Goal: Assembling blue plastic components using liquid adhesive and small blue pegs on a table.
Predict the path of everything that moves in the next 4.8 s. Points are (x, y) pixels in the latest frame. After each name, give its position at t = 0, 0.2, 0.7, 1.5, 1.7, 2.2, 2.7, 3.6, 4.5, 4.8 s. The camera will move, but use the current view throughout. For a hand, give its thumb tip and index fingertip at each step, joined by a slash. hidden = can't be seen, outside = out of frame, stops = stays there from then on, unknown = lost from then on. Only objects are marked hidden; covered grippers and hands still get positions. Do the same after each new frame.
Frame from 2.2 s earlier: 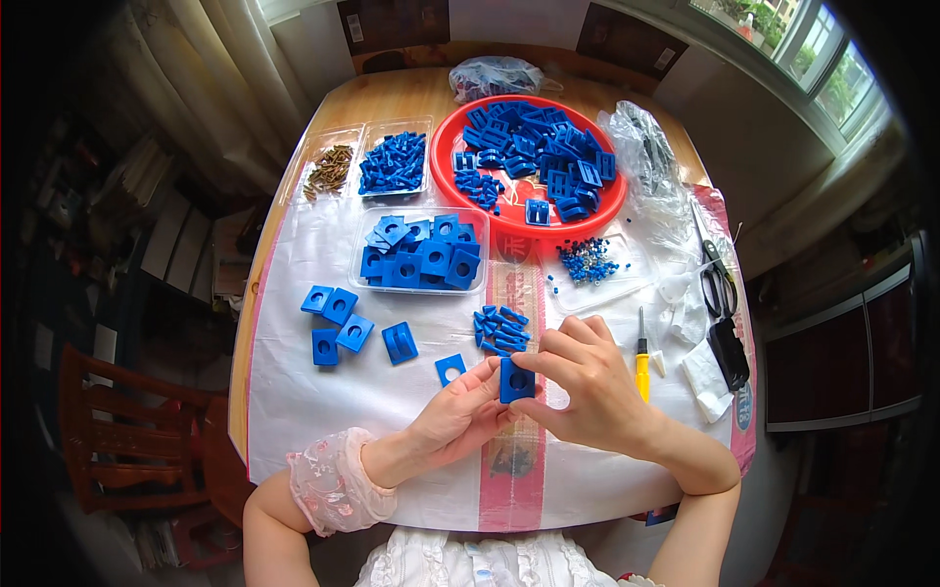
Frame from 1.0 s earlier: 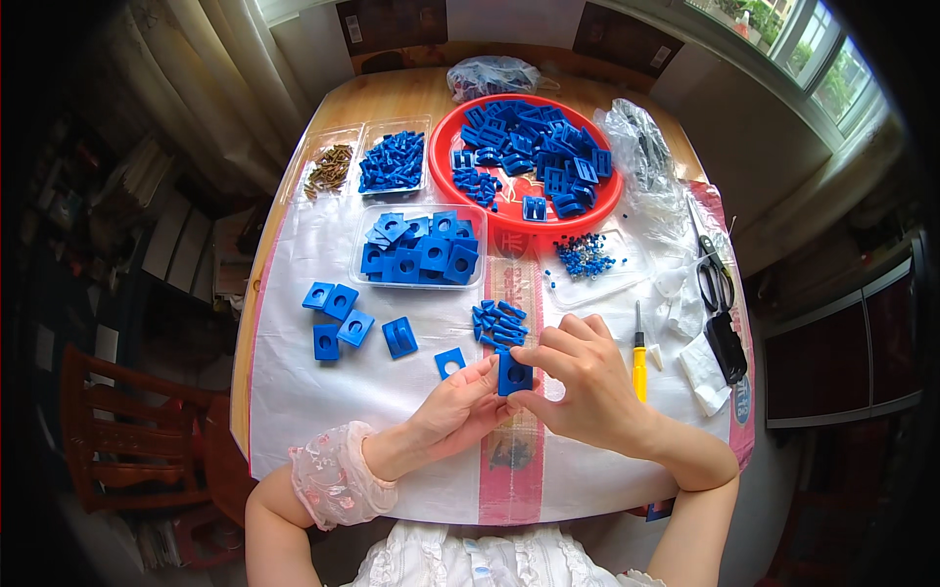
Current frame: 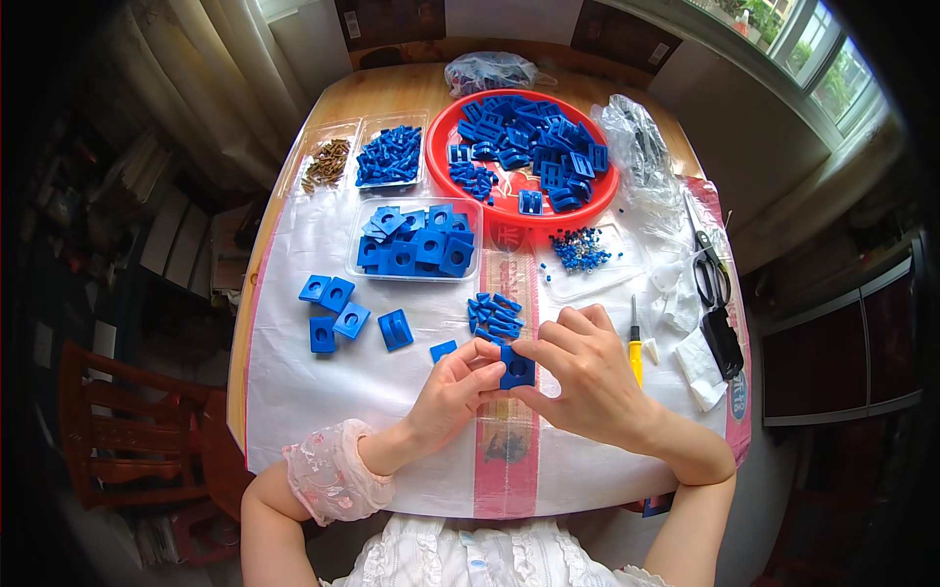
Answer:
left hand: (496, 364)/(506, 356) (500, 367)/(506, 361) (502, 369)/(519, 355) (500, 371)/(515, 355) (498, 370)/(514, 355) (499, 368)/(514, 351) (503, 368)/(517, 350) (511, 372)/(524, 352) (512, 380)/(524, 364) (510, 380)/(523, 360)
right hand: (528, 387)/(527, 356) (526, 391)/(529, 362) (527, 391)/(527, 361) (524, 393)/(526, 364) (525, 391)/(527, 363) (521, 394)/(523, 354) (580, 300)/(574, 272) (532, 371)/(524, 369) (538, 375)/(531, 380) (538, 374)/(528, 378)

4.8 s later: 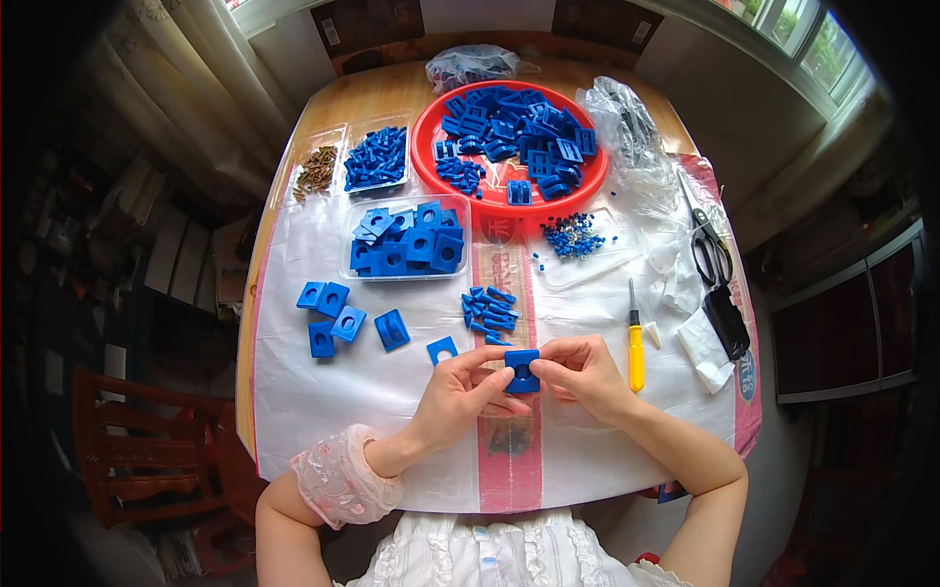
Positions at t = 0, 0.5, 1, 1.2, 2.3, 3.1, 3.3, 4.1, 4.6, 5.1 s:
right hand: (535, 366)/(527, 370) (535, 366)/(525, 367) (534, 368)/(524, 369) (534, 368)/(524, 369) (534, 371)/(524, 371) (533, 372)/(524, 371) (533, 371)/(524, 371) (533, 373)/(524, 371) (533, 375)/(525, 373) (526, 394)/(533, 352)

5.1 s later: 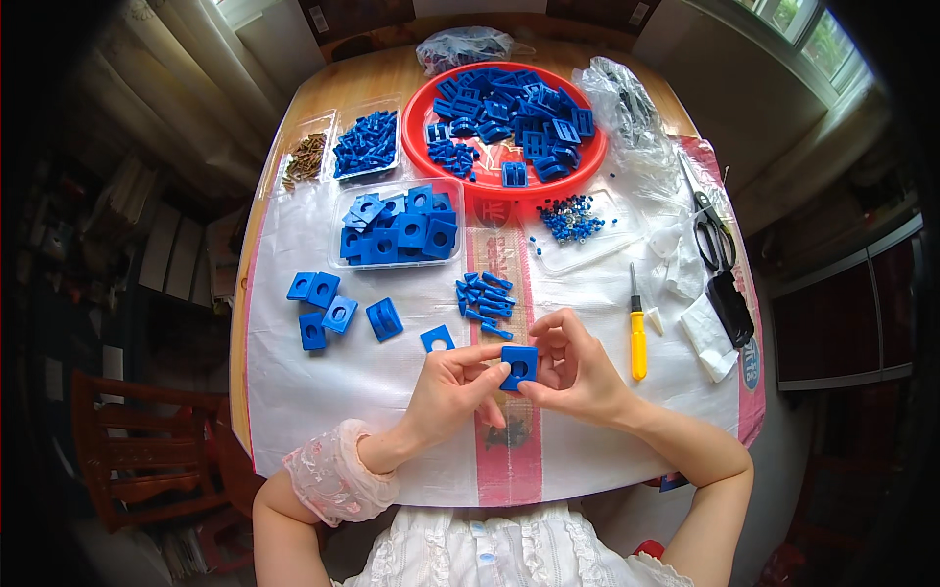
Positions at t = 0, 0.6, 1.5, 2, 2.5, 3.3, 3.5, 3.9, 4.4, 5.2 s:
right hand: (525, 384)/(531, 340) (522, 401)/(527, 351) (525, 394)/(525, 343) (533, 365)/(523, 356) (534, 367)/(530, 360) (532, 371)/(532, 364) (531, 372)/(532, 364) (531, 373)/(532, 364) (534, 360)/(539, 358) (533, 362)/(542, 359)

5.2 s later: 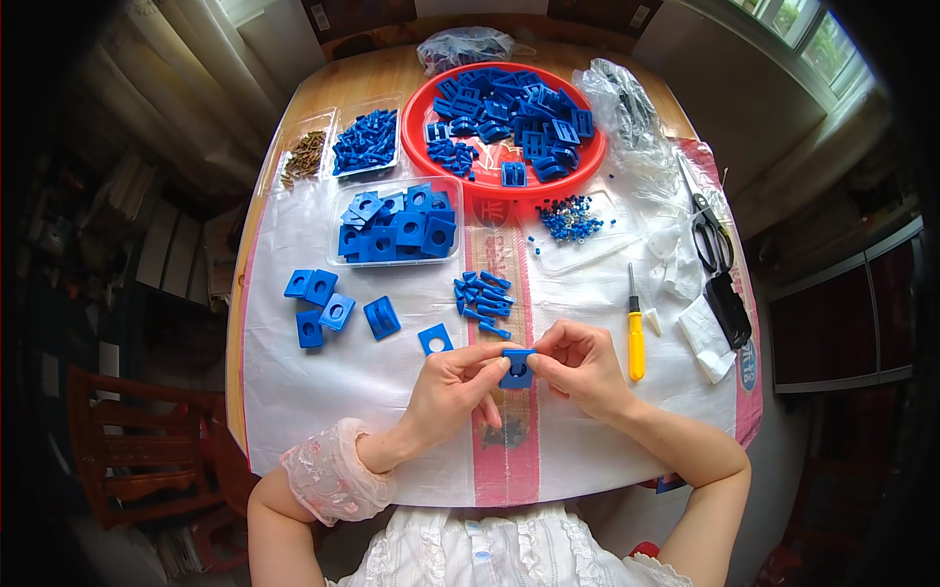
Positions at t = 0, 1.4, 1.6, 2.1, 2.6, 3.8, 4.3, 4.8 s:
blue square plastic assembly with round hole: (517, 368) (520, 370) (520, 369) (520, 368) (522, 368) hidden (522, 366) (511, 347)
left hand: (503, 364)/(518, 350) (509, 369)/(518, 356) (516, 380)/(520, 356) (516, 380)/(525, 350) (515, 380)/(526, 348) (500, 362)/(521, 346) (513, 376)/(523, 348) (502, 357)/(515, 336)

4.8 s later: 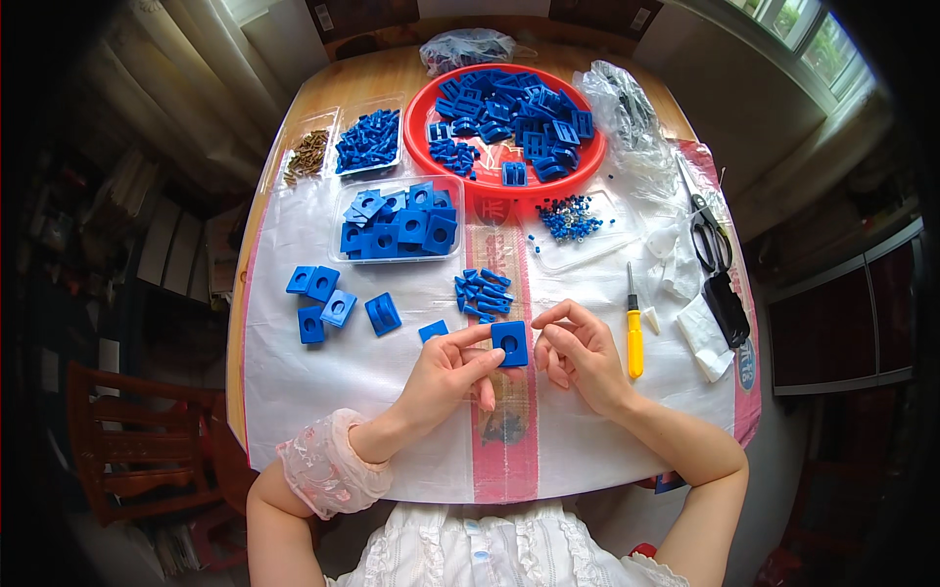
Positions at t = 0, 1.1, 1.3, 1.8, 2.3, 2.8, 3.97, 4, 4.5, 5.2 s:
blue square plastic assembly with round hole: (510, 343) (506, 338) (510, 346) (519, 359) (521, 368) (520, 347) (523, 368) (523, 368) (523, 369) (521, 358)
left hand: (500, 352)/(514, 332) (497, 347)/(512, 329) (500, 355)/(515, 332) (507, 374)/(518, 343) (503, 374)/(513, 346) (503, 362)/(499, 348) (495, 367)/(504, 359) (494, 366)/(504, 359) (497, 368)/(506, 359) (504, 369)/(521, 341)
right hand: (550, 327)/(539, 327) (542, 337)/(536, 328) (540, 347)/(534, 327) (531, 359)/(538, 349) (539, 383)/(544, 373) (540, 361)/(552, 351) (546, 380)/(537, 352) (546, 381)/(538, 352) (543, 380)/(534, 355) (532, 369)/(525, 352)

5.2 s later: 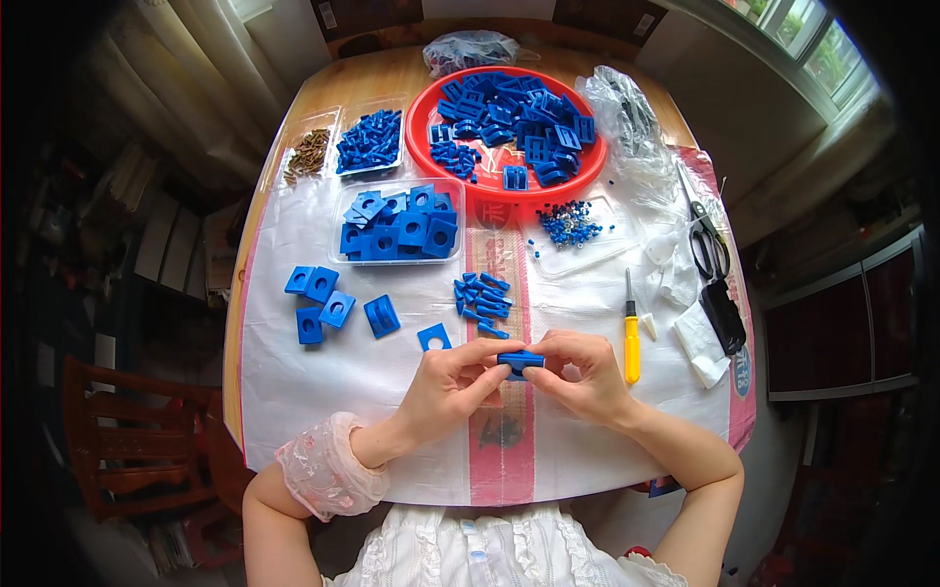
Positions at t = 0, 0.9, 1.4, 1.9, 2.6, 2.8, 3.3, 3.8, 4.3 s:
left hand: (503, 373)/(520, 346) (502, 384)/(514, 353) (507, 382)/(511, 359) (502, 362)/(505, 358) (502, 366)/(508, 361) (501, 365)/(506, 363) (493, 350)/(503, 362) (503, 361)/(506, 364) (502, 363)/(512, 362)
right hand: (531, 374)/(524, 357) (532, 373)/(525, 357) (530, 369)/(534, 358) (523, 393)/(524, 343) stops

